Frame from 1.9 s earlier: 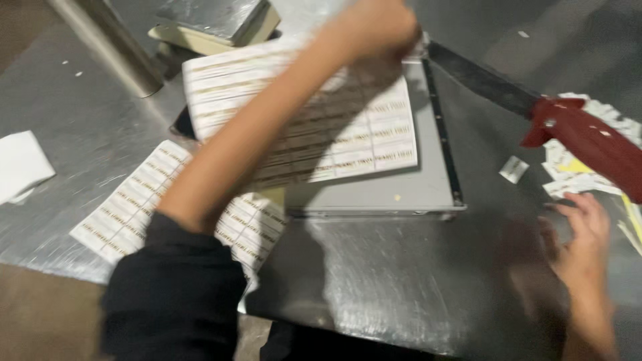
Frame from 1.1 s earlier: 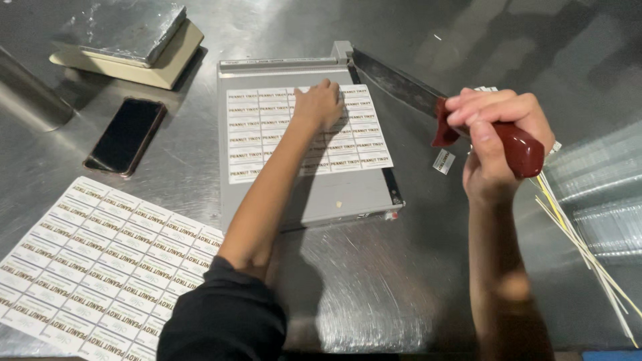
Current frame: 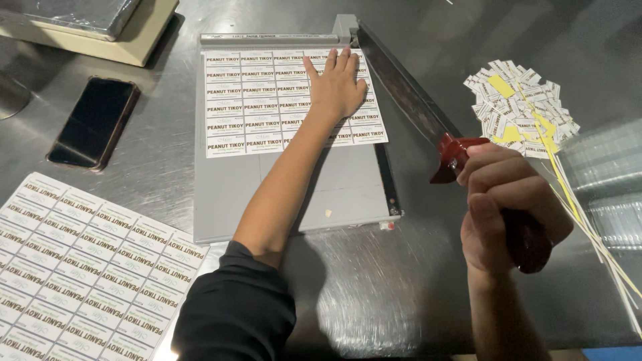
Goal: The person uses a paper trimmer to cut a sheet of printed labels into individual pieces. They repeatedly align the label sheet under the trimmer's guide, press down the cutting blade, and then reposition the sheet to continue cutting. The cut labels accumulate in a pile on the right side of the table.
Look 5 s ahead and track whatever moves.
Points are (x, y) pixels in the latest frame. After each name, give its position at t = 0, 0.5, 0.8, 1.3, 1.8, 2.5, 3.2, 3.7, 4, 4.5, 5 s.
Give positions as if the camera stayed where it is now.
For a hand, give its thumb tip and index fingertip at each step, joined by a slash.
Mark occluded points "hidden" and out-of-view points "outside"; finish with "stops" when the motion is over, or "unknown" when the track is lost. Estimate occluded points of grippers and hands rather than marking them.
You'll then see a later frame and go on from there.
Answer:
printed label sheet: (291, 100) (292, 100) (293, 98) (292, 100) (292, 99) (291, 97) (291, 96) (292, 96) (294, 97) (291, 111) (297, 140)
trimmer blade arm with red handle: (449, 150) (449, 155) (452, 153) (455, 153) (453, 159) (437, 185) (435, 194) (428, 205) (429, 210) (461, 159) (470, 127)
left hand: (361, 81)/(351, 53) (361, 80)/(351, 52) (361, 79)/(351, 51) (360, 81)/(350, 53) (359, 80)/(350, 52) (361, 81)/(351, 53) (362, 81)/(353, 53) (363, 81)/(354, 53) (365, 82)/(351, 54) (366, 105)/(341, 73) (319, 90)/(294, 62)
right hand: (481, 195)/(486, 203) (484, 201)/(484, 206) (488, 191)/(491, 201) (492, 190)/(496, 199) (484, 201)/(490, 208) (446, 236)/(456, 242) (433, 250)/(445, 255) (424, 255)/(435, 265) (421, 263)/(432, 272) (493, 227)/(504, 192) (524, 154)/(533, 140)

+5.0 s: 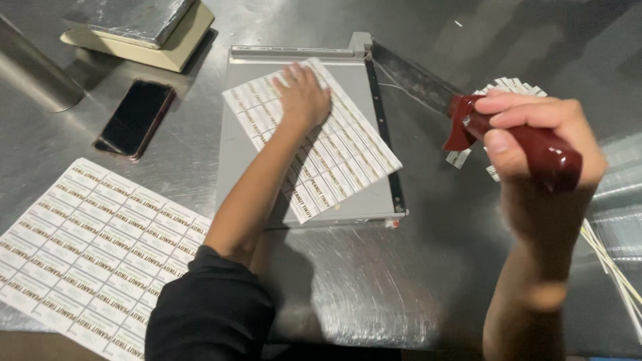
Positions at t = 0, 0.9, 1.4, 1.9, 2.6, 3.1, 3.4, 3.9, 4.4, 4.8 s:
printed label sheet: (311, 136) (330, 114) (331, 115) (333, 114) (332, 113) (332, 114) (331, 112) (335, 112) (319, 124) (286, 111)
trimmer blade arm with red handle: (459, 114) (445, 118) (441, 134) (431, 169) (424, 186) (421, 196) (419, 201) (419, 208) (447, 125) (450, 116)
left hand: (333, 90)/(311, 64) (369, 75)/(360, 51) (369, 76)/(360, 52) (370, 75)/(361, 51) (369, 74)/(361, 49) (371, 74)/(361, 49) (370, 73)/(361, 48) (373, 75)/(363, 50) (371, 94)/(351, 66) (345, 89)/(328, 61)
right hand: (497, 131)/(507, 120) (467, 157)/(484, 144) (457, 180)/(469, 167) (428, 221)/(444, 213) (417, 237)/(428, 230) (414, 247)/(425, 237) (409, 253)/(418, 242) (409, 266)/(421, 252) (476, 192)/(504, 153) (479, 163)/(515, 135)

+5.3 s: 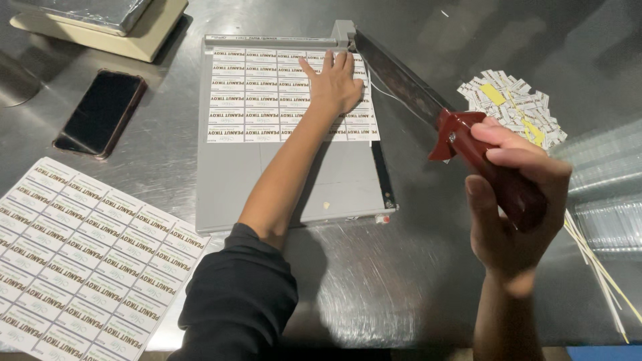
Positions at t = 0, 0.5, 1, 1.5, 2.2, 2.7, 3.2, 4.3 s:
trimmer blade arm with red handle: (447, 126) (445, 125) (447, 126) (443, 134) (428, 171) (421, 186) (429, 172) (425, 178)
right hand: (471, 180)/(504, 152) (466, 181)/(498, 154) (465, 184)/(499, 161) (459, 191)/(491, 169) (426, 229)/(448, 217) (416, 243)/(434, 231) (437, 224)/(456, 215) (432, 227)/(447, 224)

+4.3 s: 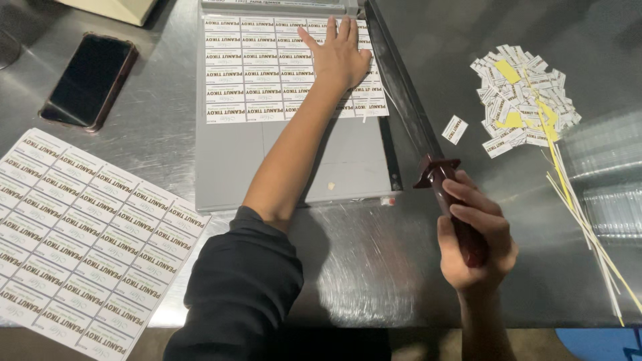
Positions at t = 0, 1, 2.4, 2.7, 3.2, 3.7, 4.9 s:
printed label sheet: (291, 68) (294, 66) (290, 73) (291, 74) (288, 78) (287, 79) (313, 95)
trimmer blade arm with red handle: (433, 164) (427, 179) (483, 92) (488, 92) (488, 92) (488, 92) (535, 51)
bunch of thin paper trimmings: (381, 88) (381, 88) (381, 88) (409, 63) (415, 94) (454, 107) hidden
left hand: (363, 51)/(350, 20) (365, 51)/(351, 20) (362, 63)/(350, 30) (363, 64)/(350, 30) (360, 66)/(347, 34) (360, 65)/(344, 32) (362, 51)/(354, 21)
right hand: (441, 217)/(458, 214) (428, 229)/(441, 224) (481, 147)/(523, 90) (391, 72)/(397, 79) (420, 96)/(420, 91) (467, 127)/(472, 131) (586, 111)/(575, 116)

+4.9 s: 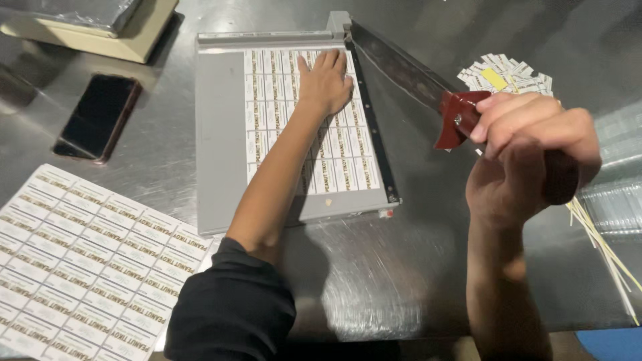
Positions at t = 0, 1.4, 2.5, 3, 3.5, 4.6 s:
printed label sheet: (307, 120) (314, 106) (316, 105) stops
trimmer blade arm with red handle: (451, 110) (436, 121) (422, 172) (422, 181) (416, 192) (416, 199)
left hand: (349, 77)/(340, 50) (353, 64)/(343, 38) (352, 62)/(343, 36) (351, 60)/(343, 34) (352, 61)/(344, 34) (349, 60)/(348, 47)
right hand: (527, 140)/(524, 142) (510, 162)/(507, 170) (440, 243)/(441, 239) (424, 244)/(435, 250) (413, 249)/(424, 260) (412, 261)/(423, 263)

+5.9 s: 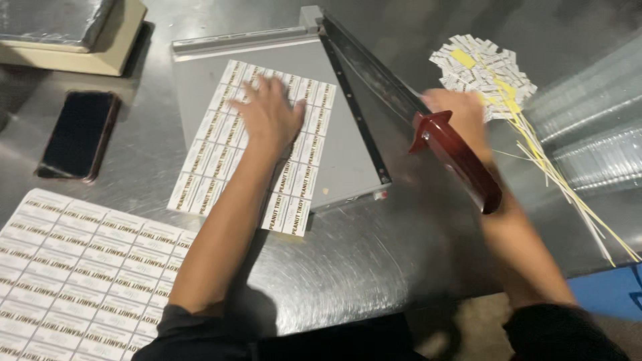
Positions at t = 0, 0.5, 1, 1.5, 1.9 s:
printed label sheet: (259, 145) (271, 149) (285, 113) (288, 92) (286, 88)
trimmer blade arm with red handle: (423, 122) (423, 122) (404, 129) (400, 130) (399, 133)
left hand: (303, 102)/(274, 76) (322, 135)/(317, 100) (323, 90)/(306, 63) (322, 66)/(305, 40) (321, 63)/(304, 36)
right hand: (432, 107)/(432, 112) (598, 129)/(627, 82) (440, 192)/(441, 155) (440, 198)/(438, 191) (438, 202)/(437, 197)

